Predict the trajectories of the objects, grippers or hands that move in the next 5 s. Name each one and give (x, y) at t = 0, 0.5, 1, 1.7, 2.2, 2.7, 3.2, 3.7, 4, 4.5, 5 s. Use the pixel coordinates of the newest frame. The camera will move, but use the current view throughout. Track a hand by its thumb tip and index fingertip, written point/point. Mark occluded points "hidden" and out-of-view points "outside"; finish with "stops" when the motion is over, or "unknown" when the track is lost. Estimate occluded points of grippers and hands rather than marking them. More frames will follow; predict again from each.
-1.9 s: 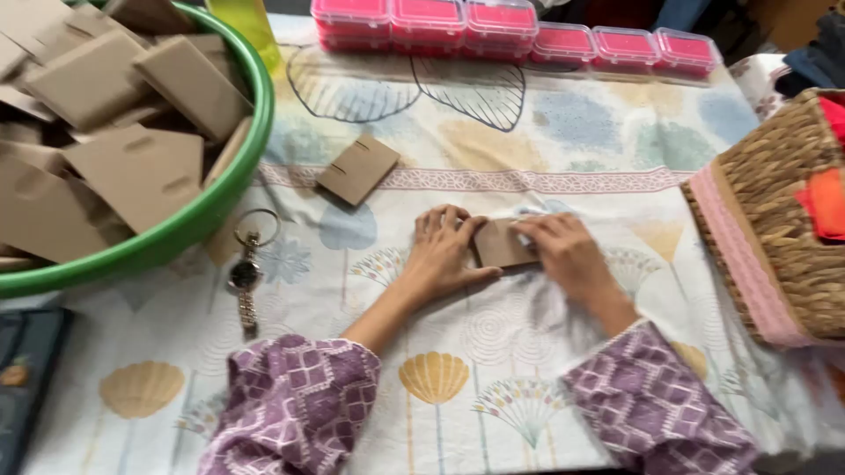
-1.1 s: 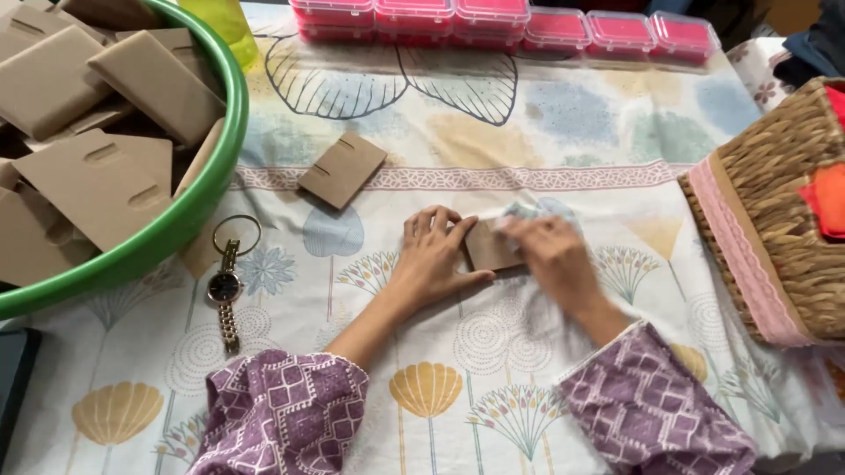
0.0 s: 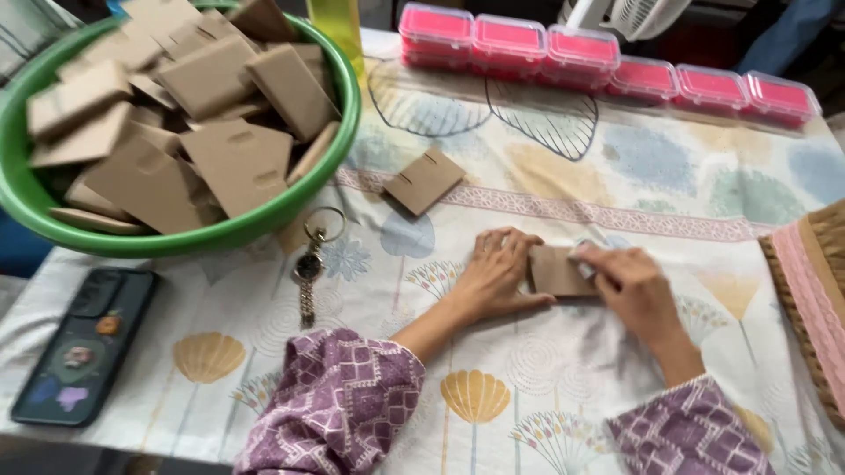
small blue-white wiping cloth: (585, 260) (595, 258) (575, 262) (592, 253) (604, 258) (593, 269) (631, 264) (564, 262) (546, 272) (539, 265) (546, 269)
left hand: (552, 305)/(535, 239) (550, 305)/(532, 245) (552, 306)/(535, 245) (551, 306)/(535, 244) (551, 302)/(529, 243) (547, 276)/(533, 249) (546, 261)/(543, 256) (538, 288)/(544, 241) (542, 309)/(540, 244) (538, 305)/(538, 242) (542, 310)/(537, 250)
right hand: (596, 276)/(581, 253) (603, 273)/(595, 252) (581, 287)/(571, 263) (588, 280)/(574, 260) (601, 282)/(594, 259) (593, 285)/(587, 251) (615, 271)/(616, 260) (575, 291)/(568, 262) (564, 298)/(554, 262) (547, 289)/(542, 271) (547, 299)/(538, 279)

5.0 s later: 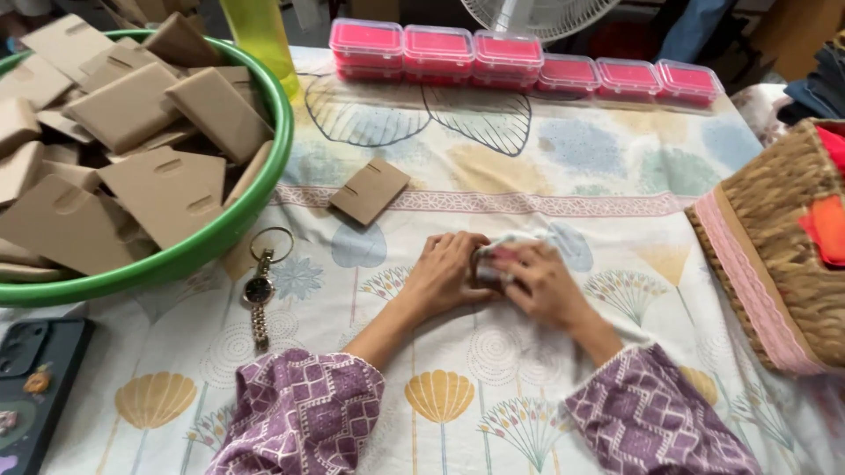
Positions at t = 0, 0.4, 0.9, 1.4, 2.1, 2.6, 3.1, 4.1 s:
small blue-white wiping cloth: (495, 259) (481, 258) (514, 255) (543, 248) (482, 252) (488, 257) (506, 251) (514, 251)
right hand: (500, 288)/(489, 270) (493, 277)/(477, 257) (525, 278)/(510, 270) (544, 267)/(537, 265) (500, 278)/(482, 268) (503, 276)/(486, 257) (517, 272)/(497, 249) (524, 265)/(507, 249)

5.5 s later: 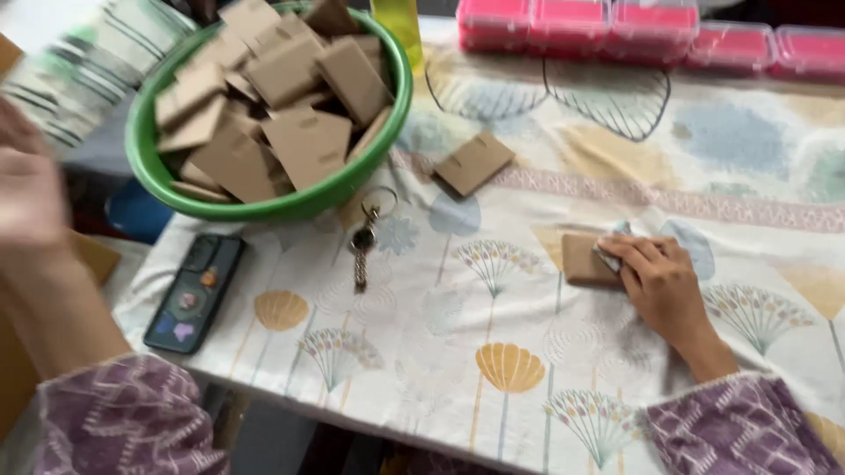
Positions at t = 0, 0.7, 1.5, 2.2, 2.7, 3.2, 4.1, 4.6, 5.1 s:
brown rectangular tile: (598, 260) (611, 271) (617, 265) (617, 261) (618, 270) (610, 260) (615, 260) (609, 259) (614, 267)
small blue-white wiping cloth: (613, 247) (618, 254) (590, 255) (643, 243) (688, 235) (635, 244) (597, 246) (639, 243) (644, 255)
left hand: (140, 203)/(151, 190) (591, 304)/(598, 251) (585, 295)/(589, 226) (593, 271)/(591, 244) (587, 255)/(593, 232) (590, 292)/(591, 233) (590, 287)/(582, 228) (587, 287)/(584, 222) (592, 293)/(590, 229)
right hand: (621, 265)/(606, 246) (631, 277)/(615, 252) (595, 294)/(583, 280) (621, 286)/(622, 255) (649, 263)/(664, 239) (620, 277)/(614, 251) (603, 278)/(595, 246) (628, 268)/(616, 248) (640, 275)/(630, 256)

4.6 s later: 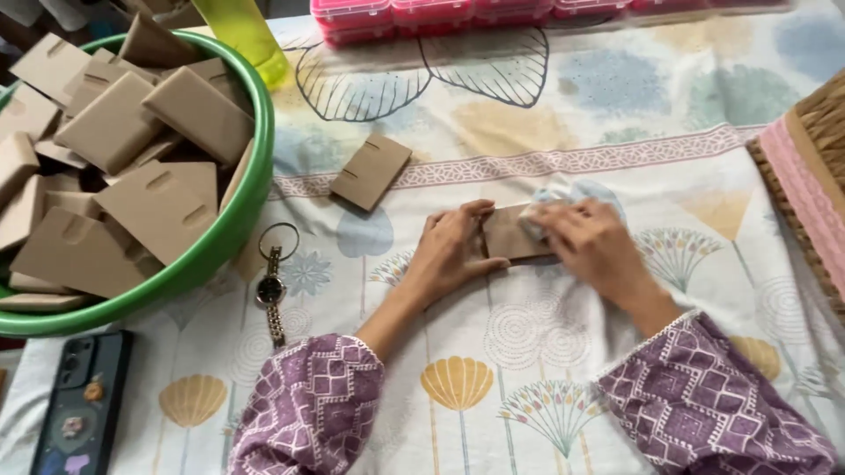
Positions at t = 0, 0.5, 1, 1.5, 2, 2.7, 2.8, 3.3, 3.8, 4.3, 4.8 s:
brown rectangular tile: (520, 232) (527, 239) (531, 235) (531, 235) (541, 232) (521, 232) stops
small blue-white wiping cloth: (544, 210) (552, 219) (503, 234) (561, 214) (618, 214) (554, 219) (541, 223) (557, 220) (550, 219) (556, 209) (545, 223)
left hand: (504, 267)/(488, 202) (511, 271)/(495, 208) (510, 269)/(491, 209) (513, 264)/(493, 211) (489, 218)/(494, 229) (517, 278)/(493, 215) (517, 278)/(494, 216) (531, 334)/(616, 280) unknown
right hand: (540, 236)/(524, 220) (553, 240)/(540, 223) (521, 269)/(499, 250) (573, 238)/(554, 218) (577, 228)/(581, 202) (566, 238)/(557, 212) (550, 255)/(533, 229) (567, 244)/(548, 215) (558, 243)/(538, 215) (567, 242)/(544, 212) (558, 248)/(534, 219)

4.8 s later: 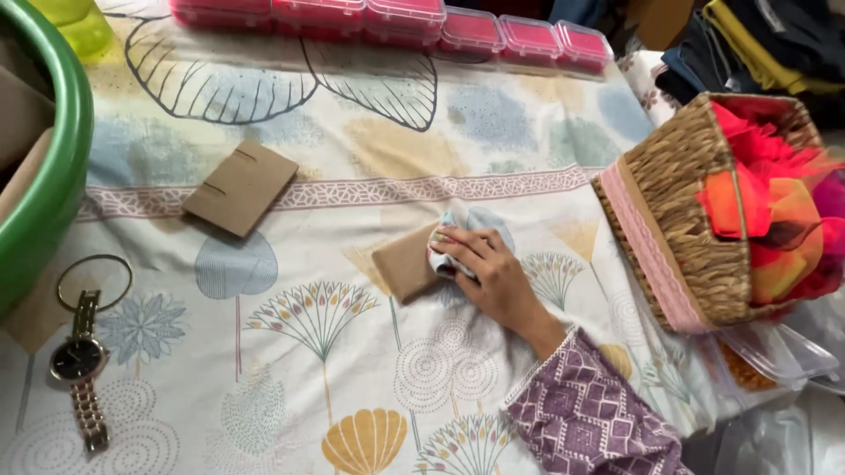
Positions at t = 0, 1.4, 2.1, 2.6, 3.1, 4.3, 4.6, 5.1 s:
brown rectangular tile: (412, 263) (420, 265) (422, 259) (416, 259) (438, 278) (433, 267) (426, 268) (435, 265)
small blue-white wiping cloth: (446, 248) (413, 254) (450, 230) (447, 246) (494, 249) (405, 272) (444, 253) (410, 271)
left hand: outside/(536, 308) (416, 313)/(388, 243) (418, 308)/(394, 240) (412, 293)/(391, 244) (401, 273)/(403, 262) (421, 321)/(393, 240) (424, 314)/(395, 241) (417, 313)/(397, 242)
right hand: (458, 274)/(437, 244) (430, 295)/(412, 265) (456, 257)/(446, 238) (451, 274)/(437, 238) (462, 270)/(472, 244) (426, 296)/(408, 281) (447, 280)/(434, 266) (424, 296)/(412, 285)

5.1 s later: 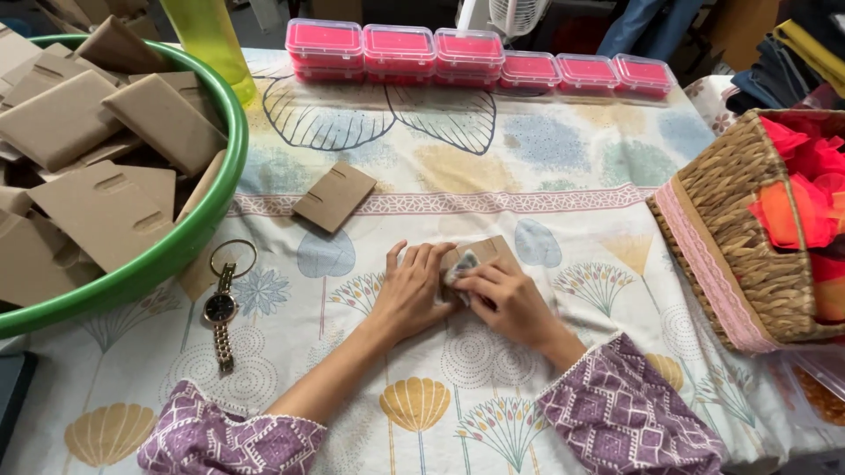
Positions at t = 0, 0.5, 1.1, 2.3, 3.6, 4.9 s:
small blue-white wiping cloth: (461, 269) (462, 264) (537, 253) (542, 234) (509, 244) (505, 248)
left hand: (466, 304)/(450, 243) (465, 305)/(446, 245) (449, 269)/(446, 251) (463, 295)/(451, 256) stops
right hand: (472, 292)/(462, 280) (477, 286)/(466, 274) (522, 259)/(514, 244) (519, 245)/(537, 218) (500, 267)/(489, 253) (506, 265)/(492, 255)

